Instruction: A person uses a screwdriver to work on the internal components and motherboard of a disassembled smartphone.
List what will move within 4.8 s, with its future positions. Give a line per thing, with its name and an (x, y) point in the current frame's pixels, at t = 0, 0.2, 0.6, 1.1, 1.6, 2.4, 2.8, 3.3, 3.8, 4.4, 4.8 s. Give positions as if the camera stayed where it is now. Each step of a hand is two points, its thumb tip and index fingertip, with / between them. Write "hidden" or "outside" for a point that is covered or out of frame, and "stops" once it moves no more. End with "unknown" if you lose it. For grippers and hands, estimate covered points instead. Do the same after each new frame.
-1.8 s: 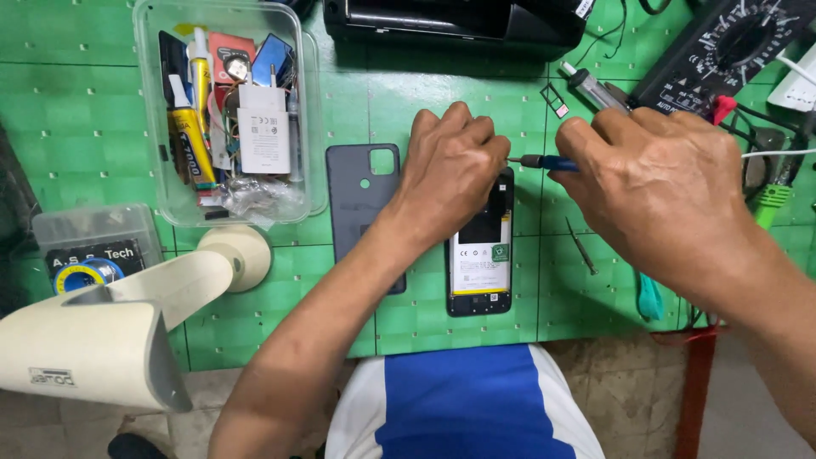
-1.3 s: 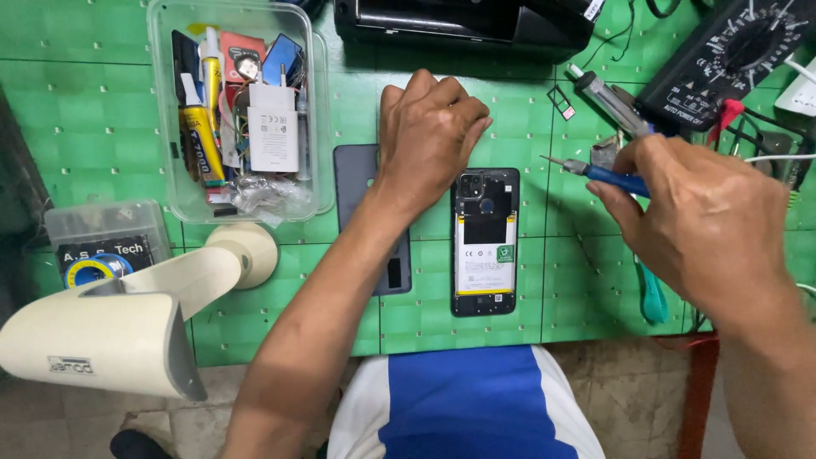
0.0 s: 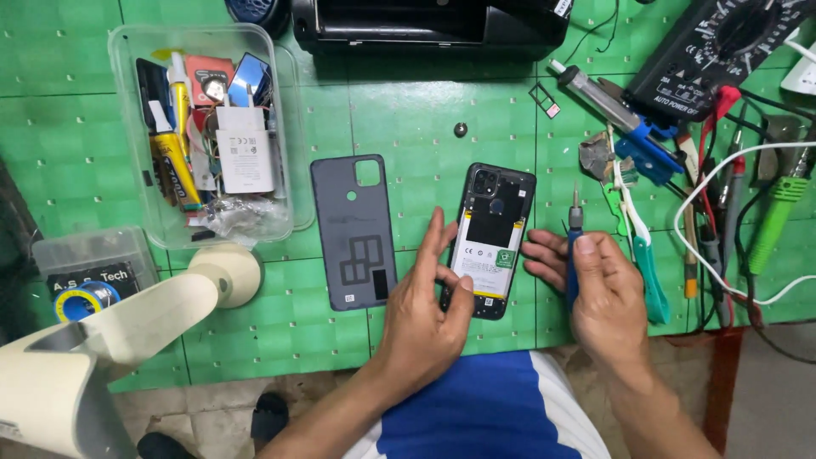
blue precision screwdriver: (574, 249) (582, 224) (593, 198) (574, 188) (563, 185) (541, 182) (539, 181) (548, 184) stops
left hand: (468, 284)/(433, 212) (508, 313)/(454, 250) (513, 327)/(455, 245) (513, 324)/(455, 248) stops
right hand: (584, 237)/(567, 250) (587, 224)/(585, 237) (575, 205)/(595, 183) (568, 190)/(589, 174) (563, 187)/(582, 174) (540, 185)/(594, 199) (534, 194)/(598, 211) (543, 197)/(589, 197) (551, 204)/(587, 191) (602, 190)/(586, 191) (574, 189)/(586, 191)

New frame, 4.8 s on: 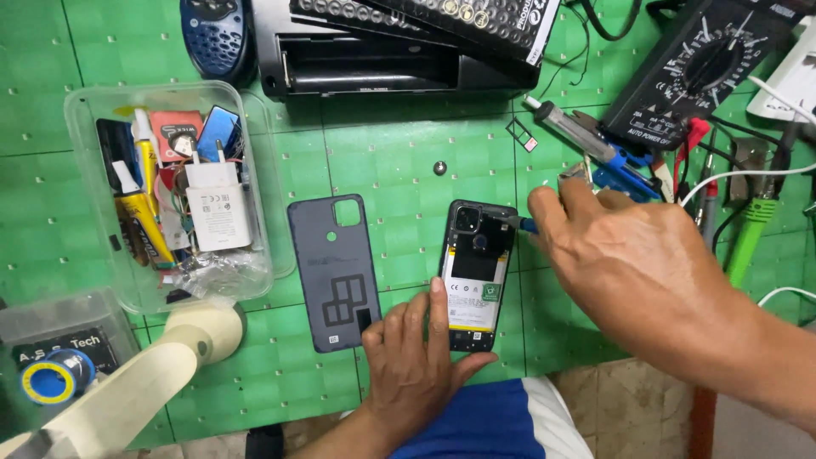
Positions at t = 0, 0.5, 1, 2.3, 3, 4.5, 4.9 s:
blue precision screwdriver: (528, 224) (531, 224) (537, 228) (558, 230) (590, 231) (516, 221) (511, 224)
left hand: (502, 356)/(437, 285) (504, 356)/(435, 285) (503, 356)/(435, 285) (433, 206)/(441, 220) (443, 160)/(436, 148) (505, 360)/(446, 282) (506, 358)/(444, 282)
right hand: (553, 227)/(565, 229) (525, 233)/(575, 242) (520, 240)/(585, 243) (534, 238)/(567, 220) (567, 241)/(601, 225) (561, 230)/(556, 235) (497, 223)/(558, 253)

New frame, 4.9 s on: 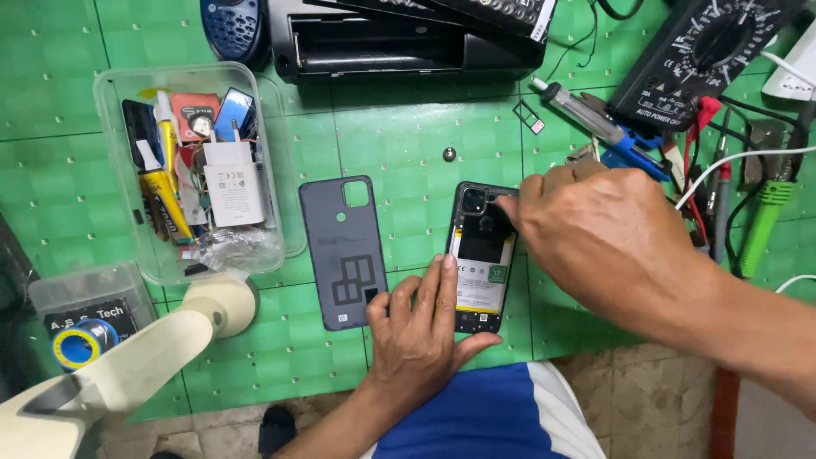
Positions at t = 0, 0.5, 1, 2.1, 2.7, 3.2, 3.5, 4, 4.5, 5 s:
blue precision screwdriver: (515, 201) (508, 204) (521, 209) (524, 209) (525, 210) (521, 206) (521, 208) (527, 205) (530, 199) (569, 185)
left hand: (510, 337)/(449, 260) (508, 338)/(447, 262) (508, 338)/(447, 261) (507, 336)/(449, 260) (505, 337)/(448, 261) (505, 337)/(447, 260) (508, 342)/(447, 262) (466, 273)/(443, 250) (476, 184)/(465, 194) (449, 145)/(440, 153)
right hand: (501, 200)/(562, 230) (507, 199)/(560, 219) (524, 211)/(560, 207) (520, 228)/(565, 213) (516, 226)/(562, 212) (517, 209)/(569, 224) (516, 216)/(558, 221) (534, 210)/(561, 205) (533, 201)/(568, 207) (552, 186)/(592, 177)

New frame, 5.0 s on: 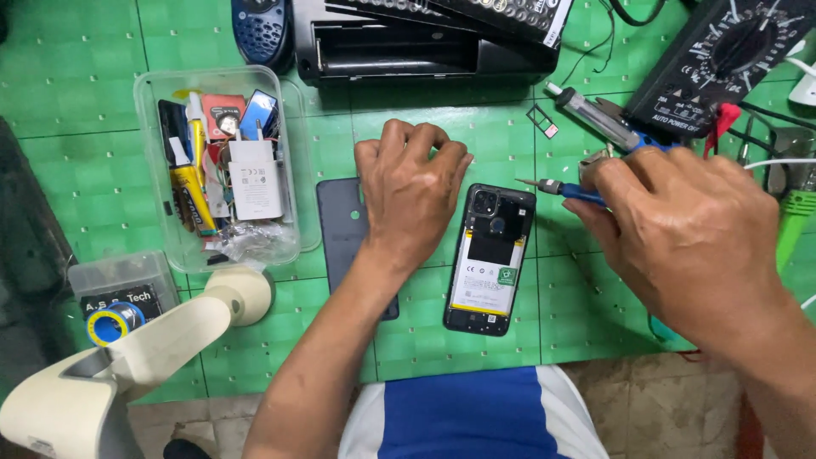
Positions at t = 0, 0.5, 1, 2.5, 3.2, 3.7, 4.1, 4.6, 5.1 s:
blue precision screwdriver: (584, 194) (587, 200) (523, 220) hidden hidden hidden hidden hidden hidden
left hand: (466, 152)/(457, 159) (460, 239)/(452, 211) (527, 341)/(489, 273) (523, 341)/(484, 273) stops
right hand: (566, 194)/(607, 186) (571, 201)/(607, 191) (532, 227)/(563, 231) (500, 221)/(516, 244) (529, 204)/(530, 233) (532, 200)/(515, 221) (469, 222)/(530, 232) (542, 197)/(525, 214) (490, 216)/(547, 234)

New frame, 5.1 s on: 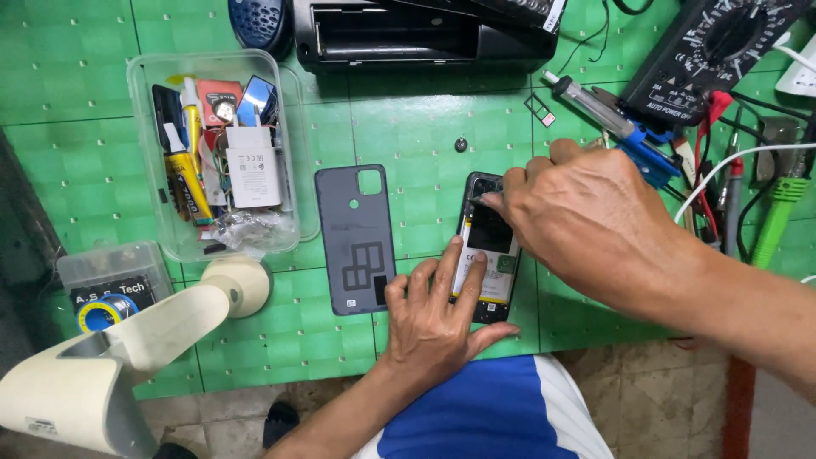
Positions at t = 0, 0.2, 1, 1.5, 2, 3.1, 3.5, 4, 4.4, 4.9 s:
blue precision screwdriver: hidden hidden (537, 202) (588, 196) (620, 219) (541, 224) (535, 223) hidden hidden hidden
left hand: (523, 327)/(479, 258) (523, 325)/(480, 258) (471, 217)/(461, 195) (467, 160)/(457, 159) (468, 132)/(473, 122) (506, 324)/(474, 266) stops
right hand: (487, 197)/(544, 214) (550, 194)/(529, 191) (527, 207)/(559, 190) (560, 199)/(598, 185) (595, 224)/(634, 215) (550, 232)/(566, 224) (544, 232)/(566, 224) (547, 229)/(539, 232) (531, 202)/(555, 243) (544, 206)/(557, 243)

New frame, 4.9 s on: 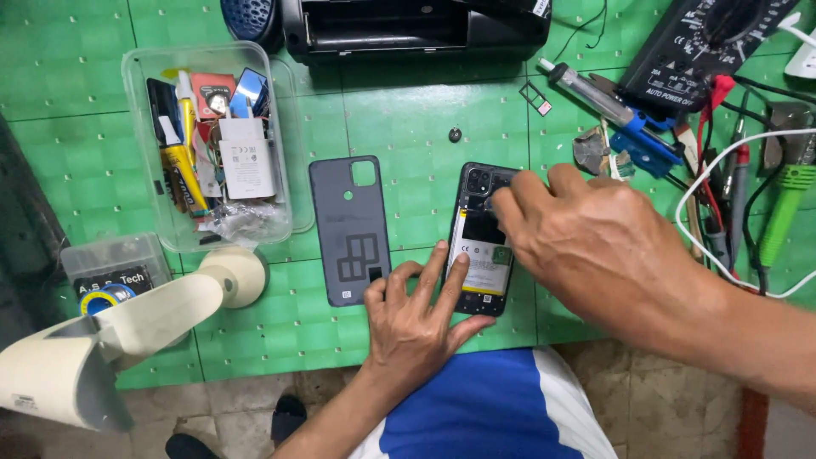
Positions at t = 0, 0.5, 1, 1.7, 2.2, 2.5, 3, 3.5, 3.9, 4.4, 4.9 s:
blue precision screwdriver: hidden (518, 215) (516, 214) (525, 218) (535, 217) (544, 216) (540, 215) (549, 216) (552, 215) (599, 217) (614, 223)
left hand: (499, 316)/(463, 259) (498, 317)/(461, 259) (496, 316)/(462, 257) (497, 316)/(462, 257) (501, 320)/(459, 263) (479, 254)/(452, 235) (479, 243)/(452, 224) (484, 215)/(469, 196) (473, 190)/(473, 208) (442, 128)/(451, 137) (452, 152)/(445, 113)
right hand: (535, 195)/(548, 233) (506, 236)/(560, 216) (512, 220)/(579, 236) (529, 228)/(564, 221) (549, 218)/(568, 214) (552, 222)/(581, 213) (543, 222)/(571, 212) (545, 220)/(585, 213) (549, 217)/(590, 216) (584, 227)/(624, 216) (599, 241)/(636, 222)

